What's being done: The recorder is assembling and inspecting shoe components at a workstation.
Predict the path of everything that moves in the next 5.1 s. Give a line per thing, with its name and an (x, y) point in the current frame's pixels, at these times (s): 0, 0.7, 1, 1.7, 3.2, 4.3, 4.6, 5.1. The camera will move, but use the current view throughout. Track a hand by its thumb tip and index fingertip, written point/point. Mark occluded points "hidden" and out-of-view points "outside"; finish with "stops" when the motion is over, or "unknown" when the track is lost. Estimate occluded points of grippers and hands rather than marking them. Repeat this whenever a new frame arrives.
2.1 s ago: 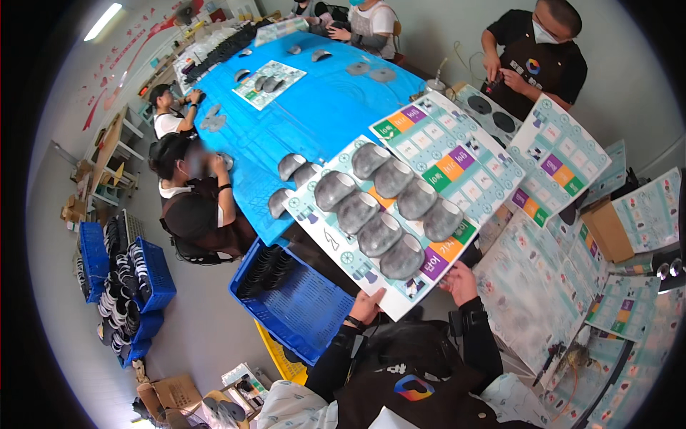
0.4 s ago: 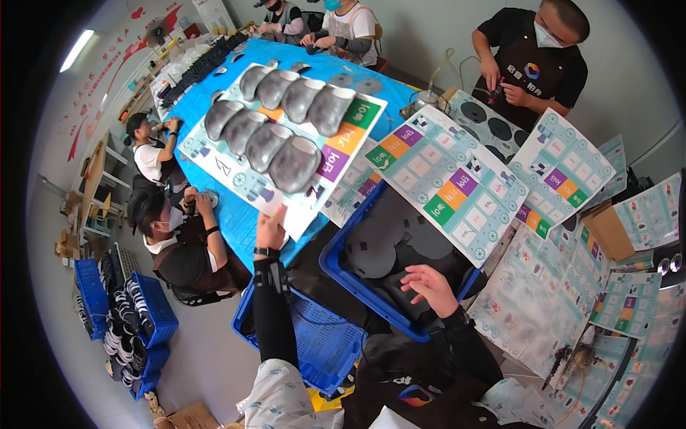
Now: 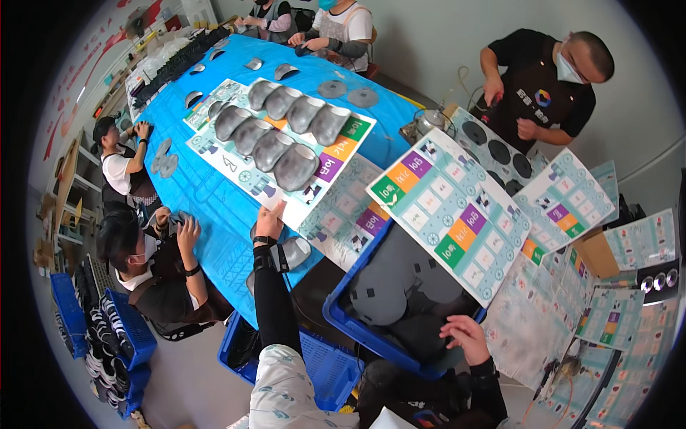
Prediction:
printed board loaded with gray shoe pieces: (281, 147) (286, 153) (296, 154) (279, 148) stops
glue-stained printed board: (348, 212) (348, 212) (348, 212) (335, 197) (401, 327) (426, 322) stops
curved black shoe piece: hidden hidden hidden hidden (481, 319) (485, 304) (500, 354) (505, 351)
left hand: (279, 199)/(279, 194) (275, 184)/(276, 183) (287, 194)/(273, 187) (314, 240)/(311, 231) (378, 377)/(368, 367) (484, 300)/(485, 299) (498, 347)/(496, 342) (503, 346)/(498, 340)
right hand: (453, 327)/(450, 317) (455, 320)/(452, 311) (458, 321)/(456, 312) (470, 320)/(467, 312) (442, 349)/(438, 344) (533, 389)/(539, 385) (533, 378)/(546, 370) (541, 378)/(541, 372)

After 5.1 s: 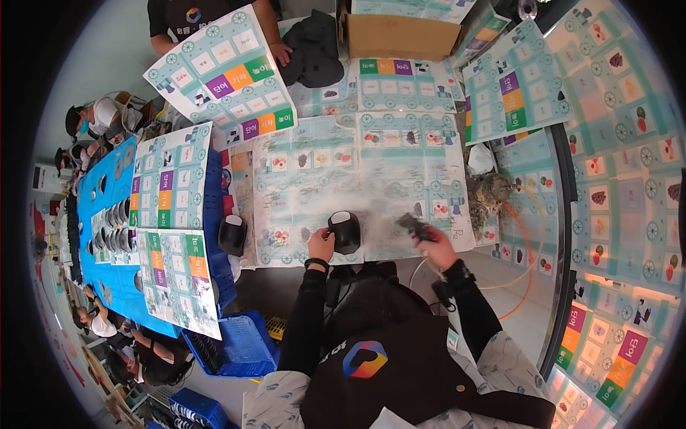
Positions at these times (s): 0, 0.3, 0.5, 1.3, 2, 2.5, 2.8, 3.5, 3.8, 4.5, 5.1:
red-handled glue spray gun: (415, 227) (364, 231) (359, 232) (369, 239) (372, 233) (365, 234) (365, 237) (365, 250) (366, 251) (375, 235) (376, 233)
left hand: (332, 230)/(326, 226) (335, 231)/(333, 224) (337, 233)/(336, 225) (341, 234)/(338, 226) (340, 233)/(338, 226) (338, 233)/(337, 227) (338, 234)/(337, 228) (345, 232)/(340, 228) stops
right hand: (418, 241)/(414, 232) (370, 238)/(368, 227) (371, 236)/(369, 227) (383, 243)/(380, 235) (385, 235)/(384, 229) (378, 240)/(373, 232) (378, 244)/(373, 235) (379, 257)/(376, 246) (380, 258)/(378, 246) (386, 241)/(386, 235) (387, 239)/(388, 233)

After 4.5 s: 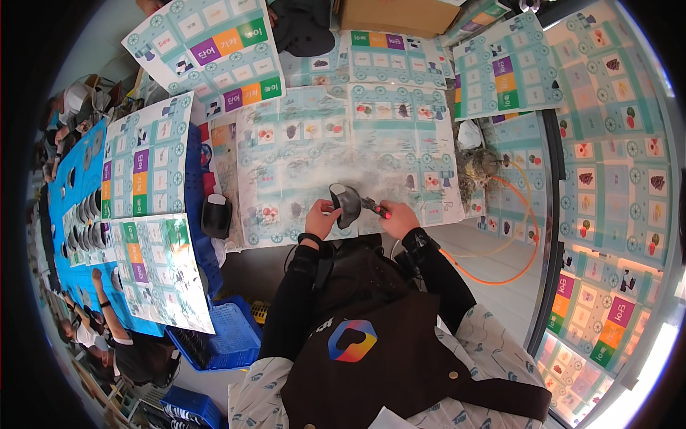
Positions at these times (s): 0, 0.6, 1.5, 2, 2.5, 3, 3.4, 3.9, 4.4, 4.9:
red-handled glue spray gun: (375, 208) (376, 206) (356, 208) (350, 201) (350, 202) (348, 209) (349, 213) (353, 206) (351, 212) (354, 204)
left hand: (340, 208)/(330, 204) (341, 206)/(331, 203) (325, 209)/(318, 205) (295, 217)/(293, 213) (289, 222)/(289, 218) (287, 223)/(288, 220) (285, 224)/(285, 221) (284, 228)/(285, 224) stops
right hand: (383, 214)/(381, 208) (383, 212)/(383, 206) (359, 215)/(356, 207) (355, 208)/(352, 197) (355, 209)/(353, 197) (355, 212)/(351, 201) (357, 215)/(353, 204) (359, 212)/(354, 203) (359, 214)/(355, 205) (359, 211)/(354, 199)

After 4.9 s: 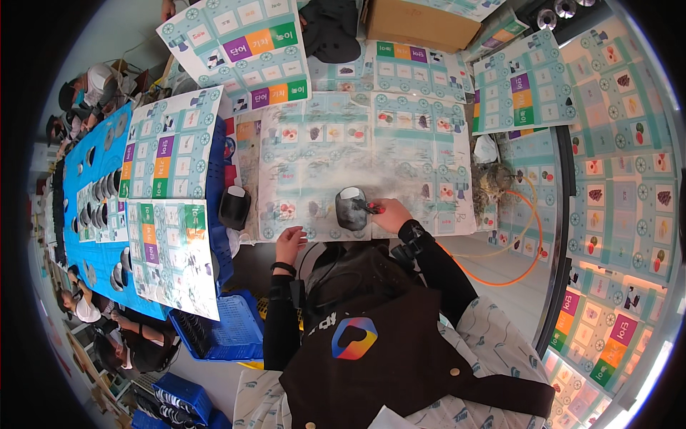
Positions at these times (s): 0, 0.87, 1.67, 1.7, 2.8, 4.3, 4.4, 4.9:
glue-stained printed board: (173, 255) (173, 255) (173, 255) (173, 255) (173, 255) (188, 251) (187, 250) (187, 258)
curved black shoe piece: (352, 209) (352, 209) (352, 209) (352, 209) (147, 235) (131, 232) stops
red-handled glue spray gun: (369, 208) (365, 221) (371, 216) (373, 213) (413, 203) (397, 212) (397, 213) (385, 196)
left hand: (299, 229)/(301, 226) (295, 230)/(297, 226) (331, 209)/(331, 207) (332, 208)/(331, 207) (135, 233)/(133, 236) (121, 235)/(112, 235) (128, 257)/(121, 262) (192, 308)/(192, 306)
right hand: (373, 214)/(369, 203) (374, 224)/(368, 215) (378, 219)/(372, 209) (377, 219)/(371, 208) (413, 216)/(411, 207) (396, 226)/(395, 216) (396, 225)/(396, 215) (386, 209)/(384, 200)

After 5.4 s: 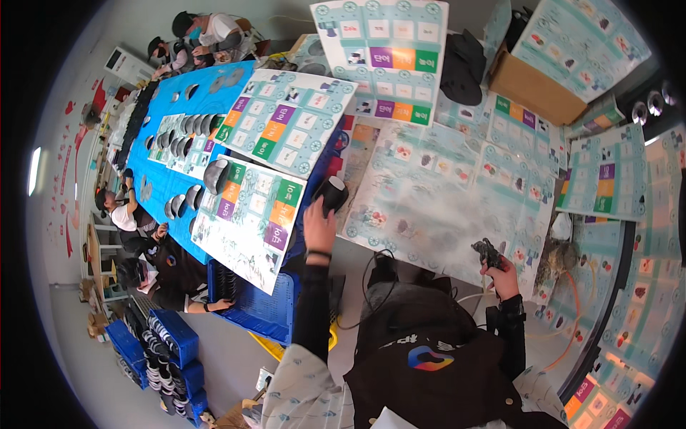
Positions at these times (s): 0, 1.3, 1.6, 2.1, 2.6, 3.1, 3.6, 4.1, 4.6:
curved black shoe piece: (331, 195) (434, 238) stops
red-handled glue spray gun: (489, 255) (462, 245) (455, 239) (459, 239) (462, 238) (462, 246) (464, 248) (459, 251) (451, 262)
left hand: (330, 209)/(321, 195) (427, 234)/(421, 228) (421, 233)/(420, 228) (421, 233)/(421, 228) unknown
right hand: (487, 266)/(486, 259) (465, 255)/(466, 249) (458, 248)/(459, 240) (463, 246)/(464, 241) (467, 246)/(467, 241) (462, 256)/(464, 246) (467, 256)/(467, 249) (460, 258)/(460, 250) (456, 269)/(457, 259)

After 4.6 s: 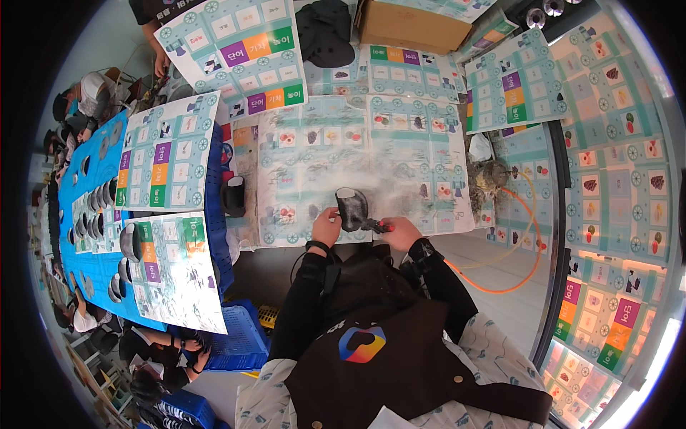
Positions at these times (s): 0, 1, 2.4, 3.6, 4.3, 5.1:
red-handled glue spray gun: (375, 226) (381, 212) (364, 198) (363, 212) (362, 218) (403, 196)
left hand: (339, 214)/(337, 207) (343, 212)/(336, 206) (295, 240)/(294, 237) (293, 240)/(294, 237) (296, 241)/(297, 237) (320, 210)/(318, 214)
right hand: (383, 232)/(381, 221) (390, 219)/(388, 213) (368, 205)/(364, 198) (377, 219)/(373, 213) (371, 220)/(364, 209) (405, 205)/(408, 197)

